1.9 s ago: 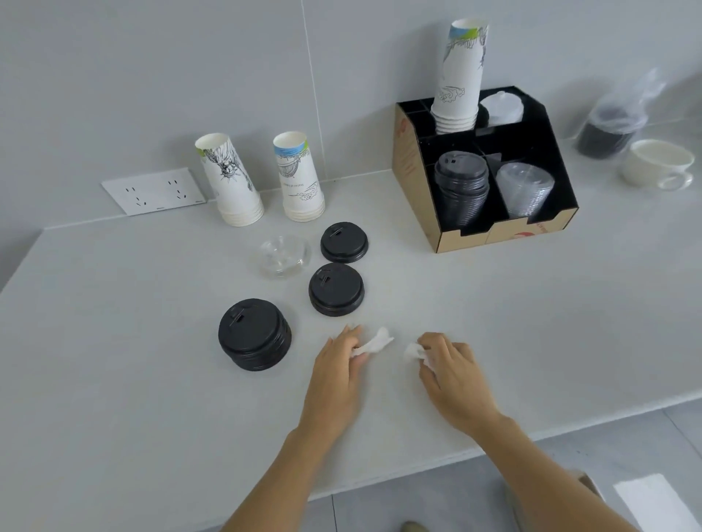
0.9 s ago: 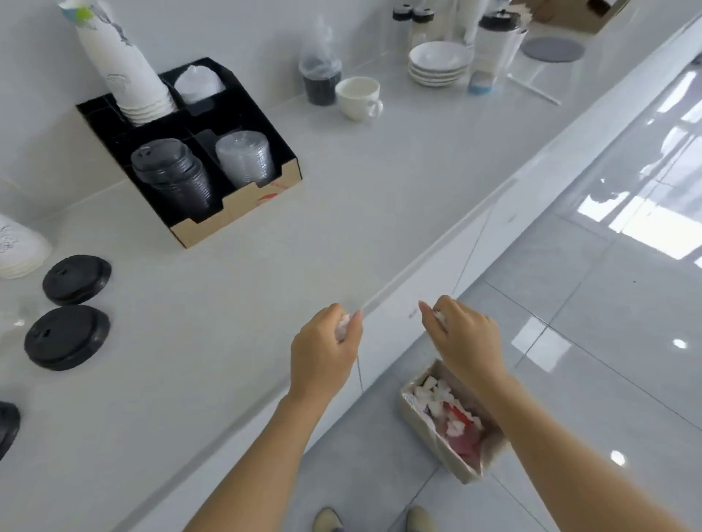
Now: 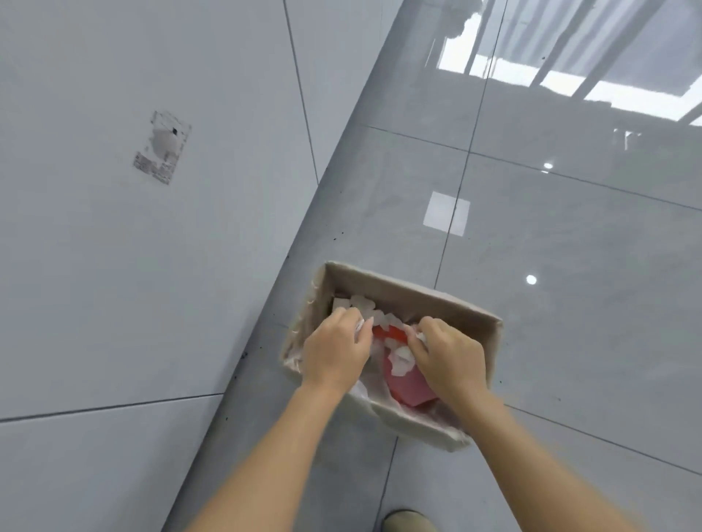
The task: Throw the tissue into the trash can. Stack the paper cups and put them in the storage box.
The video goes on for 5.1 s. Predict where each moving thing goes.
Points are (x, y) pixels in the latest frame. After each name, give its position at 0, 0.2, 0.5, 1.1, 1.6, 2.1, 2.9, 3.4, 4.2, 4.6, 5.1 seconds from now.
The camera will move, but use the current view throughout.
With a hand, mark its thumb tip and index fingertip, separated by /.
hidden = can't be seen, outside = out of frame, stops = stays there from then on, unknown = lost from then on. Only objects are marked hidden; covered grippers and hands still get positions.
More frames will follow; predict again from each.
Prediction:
white tissue: (419, 333) (404, 352) (404, 352) hidden hidden hidden hidden hidden hidden hidden hidden
left hand: (369, 318)/(356, 336) (378, 331)/(362, 303) (383, 306)/(345, 236) unknown
right hand: (407, 325)/(423, 347) (392, 345)/(412, 311) (413, 312)/(450, 217) unknown

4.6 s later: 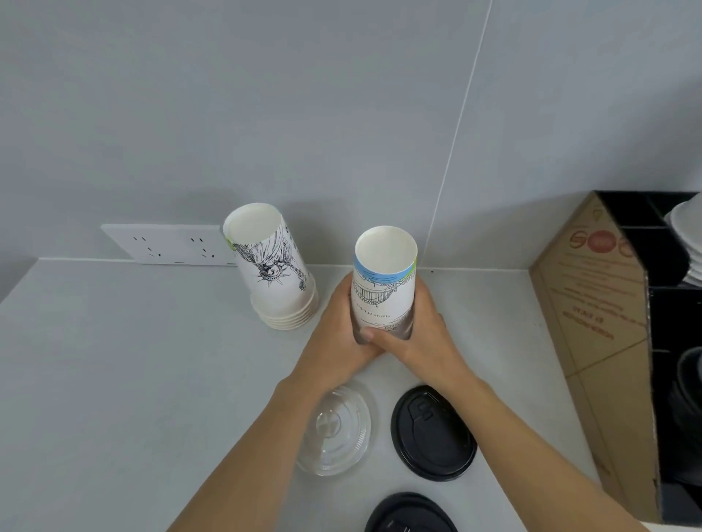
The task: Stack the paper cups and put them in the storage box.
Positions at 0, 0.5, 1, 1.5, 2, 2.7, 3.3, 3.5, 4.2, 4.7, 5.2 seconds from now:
paper cup stack with blue band: (384, 284) (364, 204) (207, 96) (267, 242) (272, 249) (273, 243) (295, 89) outside hidden outside outside
paper cup stack with black drawing: (271, 267) (271, 267) (271, 267) (271, 267) (271, 267) (283, 317) (319, 266) (471, 239) hidden outside outside
left hand: (401, 337)/(380, 274) (393, 284)/(358, 203) (274, 208)/(164, 69) (301, 303)/(259, 242) (230, 271)/(236, 262) (233, 259)/(265, 252) (216, 123)/(282, 111) (335, 17)/outside unknown
right hand: (357, 330)/(391, 267) (341, 274)/(374, 184) (192, 194)/(221, 79) (255, 298)/(279, 240) (314, 243)/(311, 232) (301, 245)/(284, 247) (375, 104)/(322, 120) outside/(488, 13) unknown

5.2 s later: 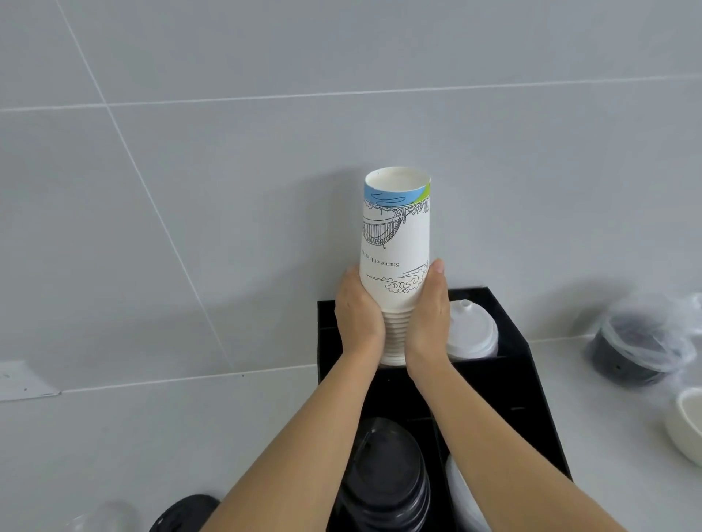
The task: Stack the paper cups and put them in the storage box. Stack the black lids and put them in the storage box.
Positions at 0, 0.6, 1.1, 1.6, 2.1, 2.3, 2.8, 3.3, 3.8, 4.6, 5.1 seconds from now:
left hand: (355, 278)/(379, 284) (311, 222)/(281, 195) (10, 389)/outside outside outside outside outside outside outside (171, 517)/(167, 497) (172, 525)/(156, 499)
right hand: (433, 261)/(403, 268) (444, 194)/(471, 166) (28, 398)/(121, 235) outside outside outside outside outside outside (186, 506)/(210, 477) (182, 518)/(197, 486)

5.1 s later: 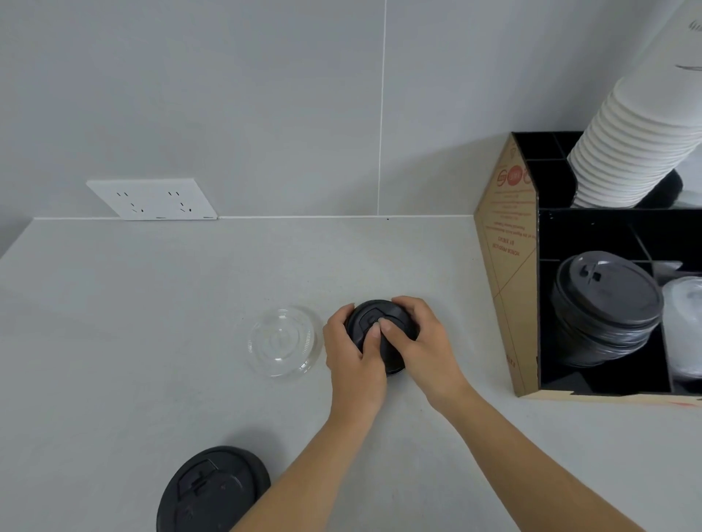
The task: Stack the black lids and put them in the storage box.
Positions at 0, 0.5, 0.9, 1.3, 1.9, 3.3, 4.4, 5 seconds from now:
black lid: (381, 333) (377, 316) (352, 332) (266, 375) (159, 511) (191, 512) (168, 529) (262, 481)
stack of black lids: (211, 491) (211, 491) (211, 491) (211, 491) (211, 491) outside outside (276, 530)
left hand: (378, 322)/(359, 302) (377, 301)/(349, 278) (345, 308)/(327, 283) (249, 326)/(232, 295) (143, 462)/(152, 429) (167, 493)/(178, 469) (160, 506)/(160, 474) (256, 445)/(259, 411)
right hand: (381, 319)/(385, 299) (379, 302)/(382, 283) (354, 311)/(362, 277) (270, 325)/(274, 289) (155, 469)/(189, 407) (200, 458)/(198, 455) (185, 485)/(199, 451) (281, 439)/(293, 399)

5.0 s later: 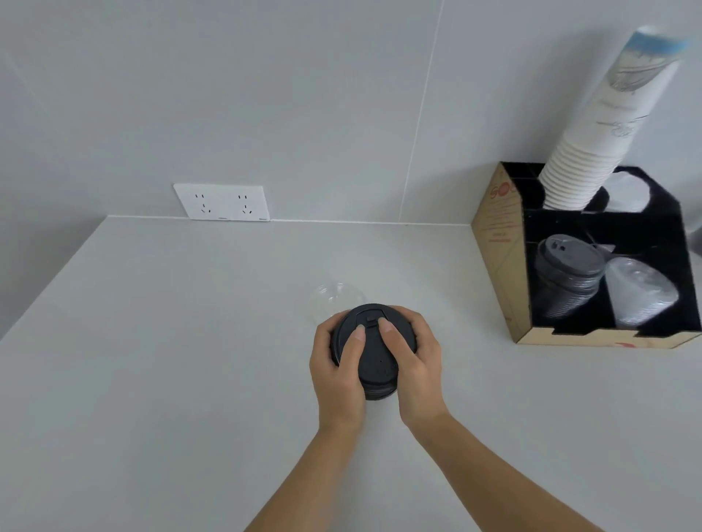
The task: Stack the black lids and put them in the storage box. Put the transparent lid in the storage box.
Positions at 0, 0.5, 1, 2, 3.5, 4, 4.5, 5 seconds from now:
black lid: (373, 344) (565, 245) (597, 200) (592, 234) (609, 227) stops
stack of black lids: (376, 387) (549, 292) (582, 244) (580, 275) (572, 264) stops
left hand: (363, 330)/(359, 314) (562, 225)/(548, 215) (584, 186)/(574, 193) (570, 219)/(576, 222) (405, 236)/(360, 190) (323, 259)/(292, 219) (323, 276)/(302, 256) (339, 308)/(322, 284)
right hand: (380, 324)/(378, 310) (575, 220)/(566, 212) (608, 184)/(595, 187) (611, 223)/(591, 220) (432, 237)/(451, 170) (345, 273)/(367, 213) (333, 295)/(358, 268) (331, 318)/(352, 284)

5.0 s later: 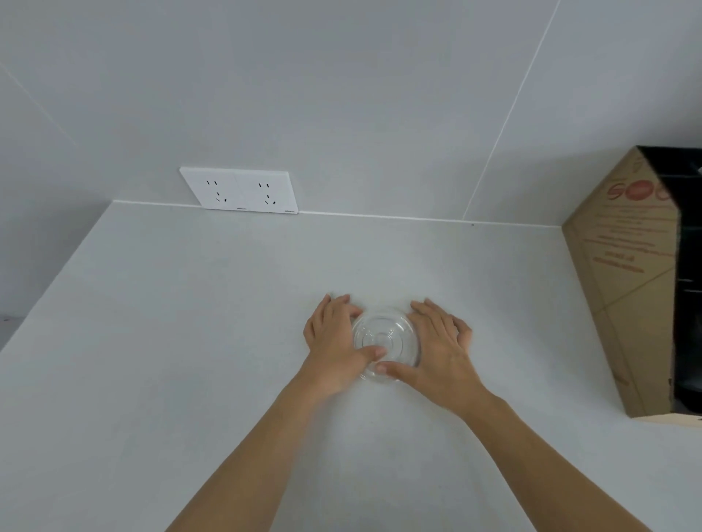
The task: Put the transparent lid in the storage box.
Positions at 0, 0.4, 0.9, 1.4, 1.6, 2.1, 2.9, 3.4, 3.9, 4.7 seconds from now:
transparent lid: (385, 343) (385, 354) (457, 344) outside outside outside outside outside outside outside
left hand: (383, 343)/(361, 306) (393, 363)/(370, 306) (419, 344)/(416, 316) outside outside outside outside outside outside outside
right hand: (375, 370)/(400, 309) (382, 362)/(396, 315) (479, 337)/(483, 305) outside outside outside outside outside outside outside

